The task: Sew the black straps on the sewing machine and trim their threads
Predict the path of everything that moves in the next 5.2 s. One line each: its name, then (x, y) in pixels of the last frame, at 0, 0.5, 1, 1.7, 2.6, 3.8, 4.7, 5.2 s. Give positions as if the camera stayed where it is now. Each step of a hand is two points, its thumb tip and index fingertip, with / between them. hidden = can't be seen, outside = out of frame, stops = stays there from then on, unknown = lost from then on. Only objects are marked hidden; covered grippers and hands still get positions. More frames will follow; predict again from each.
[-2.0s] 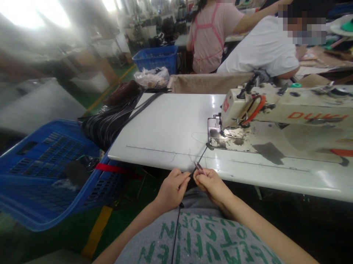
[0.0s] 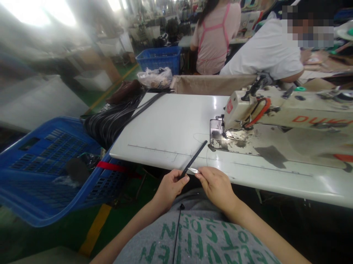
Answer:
left hand: (189, 177)/(185, 177) (182, 172)/(183, 172) (186, 174)/(187, 172) stops

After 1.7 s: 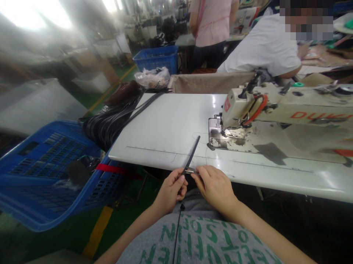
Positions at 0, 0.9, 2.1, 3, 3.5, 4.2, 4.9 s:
pink-handled thread snips: (192, 171) (194, 171) (195, 171) (194, 172) (196, 171) (197, 168) (201, 173)
left hand: (186, 175)/(187, 172) (185, 173)/(188, 176) (186, 174)/(187, 181) (187, 176)/(189, 182) (186, 174)/(189, 172) (186, 175)/(189, 177) (186, 176)/(186, 169)

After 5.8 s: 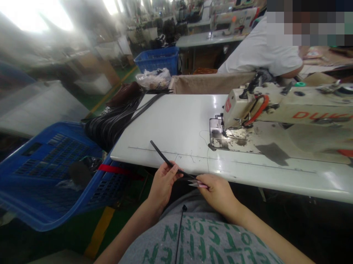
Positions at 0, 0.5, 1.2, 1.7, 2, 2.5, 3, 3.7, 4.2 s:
pink-handled thread snips: (200, 186) (198, 186) (201, 182) (200, 180) (196, 173) stops
left hand: (178, 164)/(176, 165) (179, 166)/(176, 165) (179, 166)/(179, 166) (185, 172)/(182, 168) (186, 172)/(183, 168) (188, 174)/(184, 169) stops
right hand: (200, 182)/(198, 188) (199, 182)/(198, 186) (192, 182)/(199, 192) (192, 181)/(196, 186) (198, 173)/(199, 182) stops

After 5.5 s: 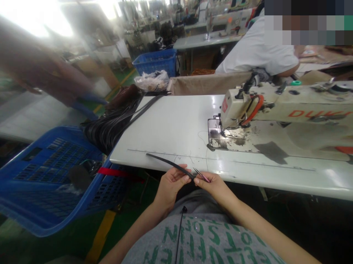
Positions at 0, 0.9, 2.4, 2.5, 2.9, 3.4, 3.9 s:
black strap: (183, 170) (212, 163) (227, 148) stops
pink-handled thread snips: (202, 175) (236, 187) (228, 164) (228, 163) (227, 163) (224, 160) (227, 166)
left hand: (190, 177)/(186, 167) (196, 141)/(198, 142) (220, 152)/(212, 133) (220, 152)/(213, 132) (220, 148)/(223, 136) (222, 146)/(223, 135) (221, 147)/(222, 133)
right hand: (193, 179)/(199, 185) (228, 184)/(223, 183) (232, 165)/(230, 154) (231, 164)/(229, 153) (230, 163)/(228, 151) (229, 161)/(227, 150) (233, 168)/(228, 153)

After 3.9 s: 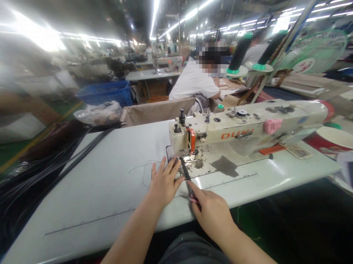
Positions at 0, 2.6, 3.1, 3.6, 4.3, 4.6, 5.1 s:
black strap: (187, 176) (184, 168) (182, 165) (176, 158) (168, 171) (172, 179) (173, 188)
pink-handled thread snips: (191, 199) (189, 195) (190, 196) (189, 196) (184, 207) (180, 212) (192, 229)
right hand: (197, 199)/(189, 182) (194, 197)/(188, 181) (195, 197)/(189, 181) (194, 196)/(188, 180) (175, 208)/(174, 201) (166, 216)/(172, 220) (179, 237)/(185, 240)

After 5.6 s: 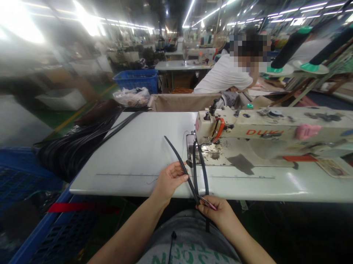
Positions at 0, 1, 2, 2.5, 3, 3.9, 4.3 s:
black strap: (195, 167) (200, 170) (204, 173) (204, 173) (203, 173) (201, 166) (201, 166)
pink-handled thread snips: (207, 202) (214, 202) (218, 202) (217, 202) (212, 195) (201, 184) (198, 182)
left hand: (191, 176)/(186, 165) (190, 175)/(187, 170) (193, 176)/(189, 173) (195, 180)/(190, 172) (196, 181)/(191, 176) (196, 190)/(192, 188) (197, 191)/(193, 187)
right hand: (197, 206)/(202, 211) (210, 207)/(212, 211) (213, 207)/(216, 212) (216, 209)/(214, 211) (207, 196)/(211, 201) (197, 182)/(199, 189) (200, 180)/(198, 187)

